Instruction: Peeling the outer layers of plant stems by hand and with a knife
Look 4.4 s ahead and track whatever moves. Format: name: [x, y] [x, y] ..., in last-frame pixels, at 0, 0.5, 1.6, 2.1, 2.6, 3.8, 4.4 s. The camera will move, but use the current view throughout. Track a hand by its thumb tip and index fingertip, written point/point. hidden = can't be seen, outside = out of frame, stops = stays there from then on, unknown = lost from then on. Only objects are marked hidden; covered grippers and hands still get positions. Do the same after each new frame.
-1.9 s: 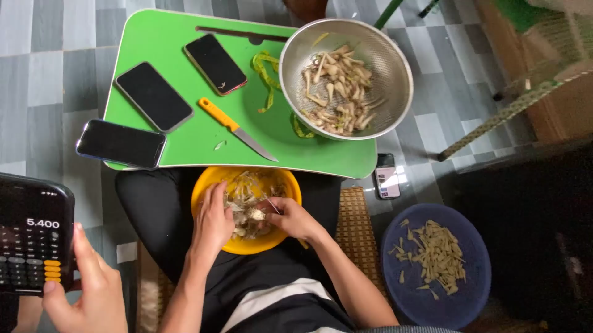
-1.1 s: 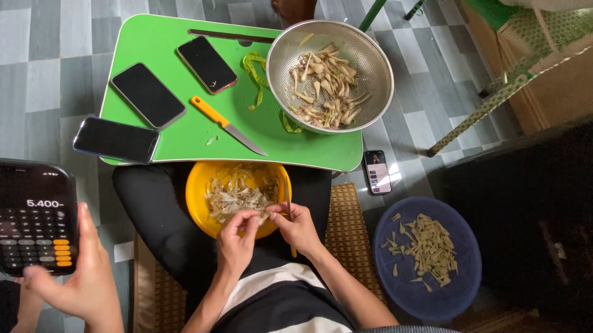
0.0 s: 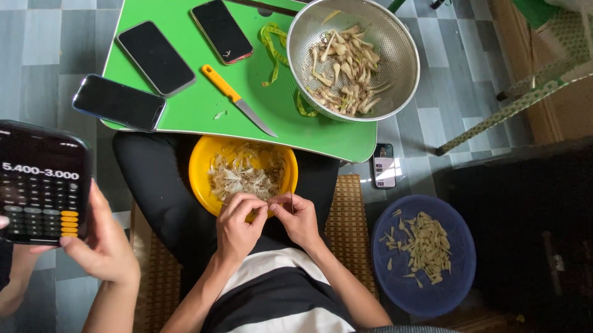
paring knife with yellow handle: [293, 205] [293, 204] [288, 205] [290, 198] [294, 195] [292, 212] [309, 194]
pale plant stem with bulb: [269, 206] [261, 199] [266, 201] [269, 201] [276, 207] [277, 200] [286, 191]
left hand: [266, 204]/[266, 206] [239, 195]/[241, 197] [262, 195]/[262, 197] [270, 199]/[265, 200] [273, 210]/[269, 214] [275, 194]/[270, 204] [296, 196]/[289, 188]
right hand: [264, 205]/[266, 199] [273, 203]/[272, 200] [268, 203]/[270, 201] [276, 203]/[277, 204] [281, 201]/[284, 209] [288, 193]/[276, 211] [298, 193]/[292, 200]

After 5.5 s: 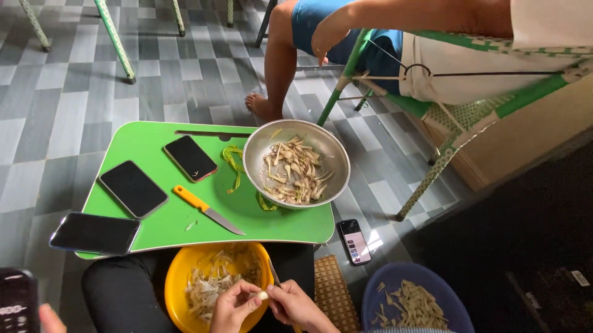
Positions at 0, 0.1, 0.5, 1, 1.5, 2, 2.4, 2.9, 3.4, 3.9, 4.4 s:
paring knife with yellow handle: [280, 286] [279, 286] [280, 289] [278, 284] [255, 312] [248, 292] [247, 290] [245, 288] [244, 285] [241, 285] [240, 280]
pale plant stem with bulb: [261, 295] [261, 297] [265, 305] [259, 280] [233, 277] [243, 283] [238, 286] [236, 286] [239, 287] stops
left hand: [262, 297]/[261, 296] [264, 298]/[259, 297] [268, 308]/[258, 308] [247, 281]/[247, 272] [231, 280]/[232, 273] [242, 286]/[245, 281] [242, 286]/[240, 288] [241, 286]/[240, 289] [242, 288]/[243, 287] [241, 288]/[242, 293] [245, 292]/[243, 297]
right hand: [265, 286]/[278, 313] [265, 286]/[279, 312] [266, 289]/[280, 315] [265, 278]/[258, 297] [252, 318]/outside [256, 296]/[250, 269] [254, 295]/[247, 273] [253, 293]/[246, 280] [252, 293]/[248, 285] [248, 292]/[249, 289] [246, 287]/[254, 291]

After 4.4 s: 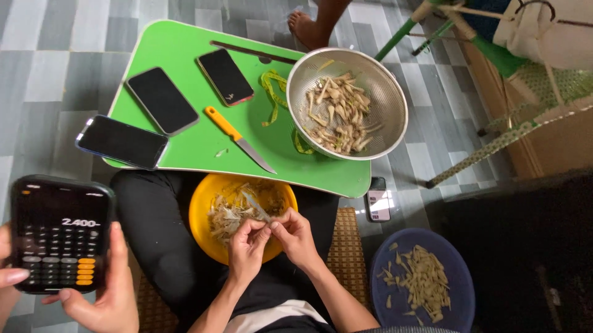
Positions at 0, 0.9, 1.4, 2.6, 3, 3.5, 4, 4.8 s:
paring knife with yellow handle: [266, 216] [264, 231] [265, 232] [264, 226] [266, 229] [264, 221] [282, 214] [298, 220]
left hand: [270, 228]/[267, 232] [259, 229]/[252, 224] [257, 229]/[251, 222] [263, 232]/[258, 228] [262, 230]/[258, 229] [265, 231]/[262, 229] [256, 228]/[259, 221] [268, 224]/[262, 221]
right hand: [271, 224]/[278, 229] [271, 239]/[264, 219] [272, 241]/[263, 220] [273, 235]/[265, 224] [275, 237]/[265, 224] [270, 231]/[268, 225] [286, 226]/[282, 202] [276, 222]/[277, 219]

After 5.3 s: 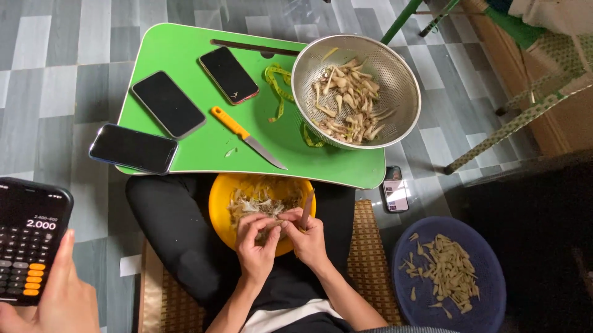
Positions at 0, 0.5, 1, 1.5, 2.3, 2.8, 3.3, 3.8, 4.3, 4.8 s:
paring knife with yellow handle: [305, 218] [308, 219] [311, 217] [287, 230] [278, 233] [275, 226] [285, 201] [281, 200] [289, 221] hidden
pale plant stem with bulb: [276, 223] [273, 223] [277, 223] [275, 227] [268, 235] [275, 232] [255, 229] [268, 229] [283, 229] [300, 229]
left hand: [277, 227]/[274, 221] [256, 229]/[257, 228] [259, 227]/[253, 222] [272, 228]/[269, 224] [272, 235]/[269, 227] [279, 234]/[274, 239] [250, 227]/[254, 223] [242, 235]/[241, 229] [245, 235]/[243, 238] [244, 229]/[253, 229]
right hand: [281, 221]/[279, 219] [288, 218]/[283, 217] [290, 219]/[285, 218] [297, 228]/[277, 213] [286, 239]/[276, 228] [282, 232]/[287, 235] [296, 221]/[275, 204] [242, 205]/[221, 195] [238, 255]/[214, 232] [295, 237]/[292, 230]

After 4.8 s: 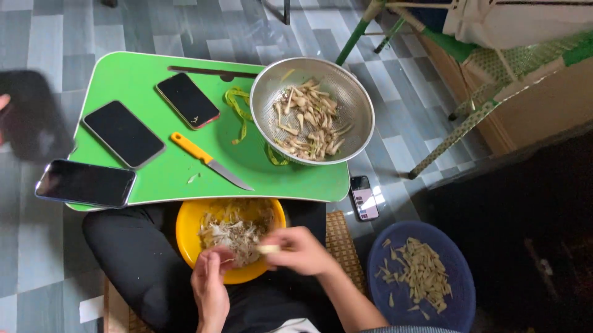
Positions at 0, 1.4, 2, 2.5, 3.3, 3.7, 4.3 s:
paring knife with yellow handle: hidden hidden hidden [236, 258] [235, 255] [238, 246] [253, 246]
pale plant stem with bulb: hidden [278, 191] [231, 244] [232, 251] [235, 254] [241, 253] [230, 253]
left hand: [213, 255]/[223, 254] [220, 257]/[220, 252] [229, 253]/[225, 246] [230, 257]/[226, 247] [233, 259]/[227, 259] [242, 260]/[240, 256] [229, 257]/[227, 249]
right hand: [264, 257]/[261, 250] [284, 205]/[284, 212] [244, 237]/[241, 229] [244, 265]/[233, 246] [243, 261]/[235, 250] [246, 254]/[244, 247] [255, 250]/[246, 231]

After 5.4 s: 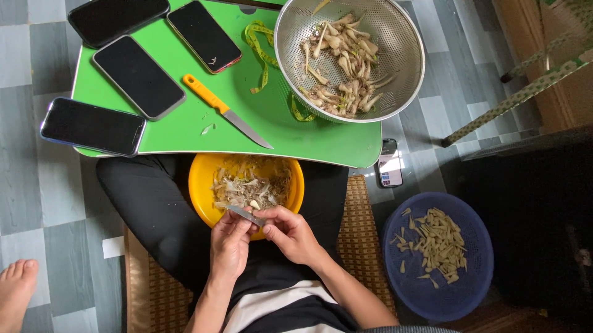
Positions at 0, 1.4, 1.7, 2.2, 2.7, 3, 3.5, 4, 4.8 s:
paring knife with yellow handle: [258, 221] [271, 216] [285, 212] [290, 211] [304, 205] [298, 208] stops
pale plant stem with bulb: [248, 212] [250, 217] [252, 216] [259, 219] [276, 214] [270, 222] [266, 216] [266, 220] [263, 225]
left hand: [249, 220]/[249, 214] [245, 215]/[242, 212] [247, 217]/[243, 215] [257, 222]/[256, 223] [241, 211]/[237, 211] [254, 216]/[258, 202] [263, 220]/[263, 220] [262, 220]/[261, 219] [254, 225]/[253, 227]
right hand: [265, 228]/[255, 215] [259, 223]/[260, 212] [259, 224]/[257, 220] [262, 219]/[261, 215] [282, 204]/[279, 202] [278, 212]/[274, 214] [271, 214]/[268, 213] [269, 217]/[269, 218] [273, 216]/[271, 217]

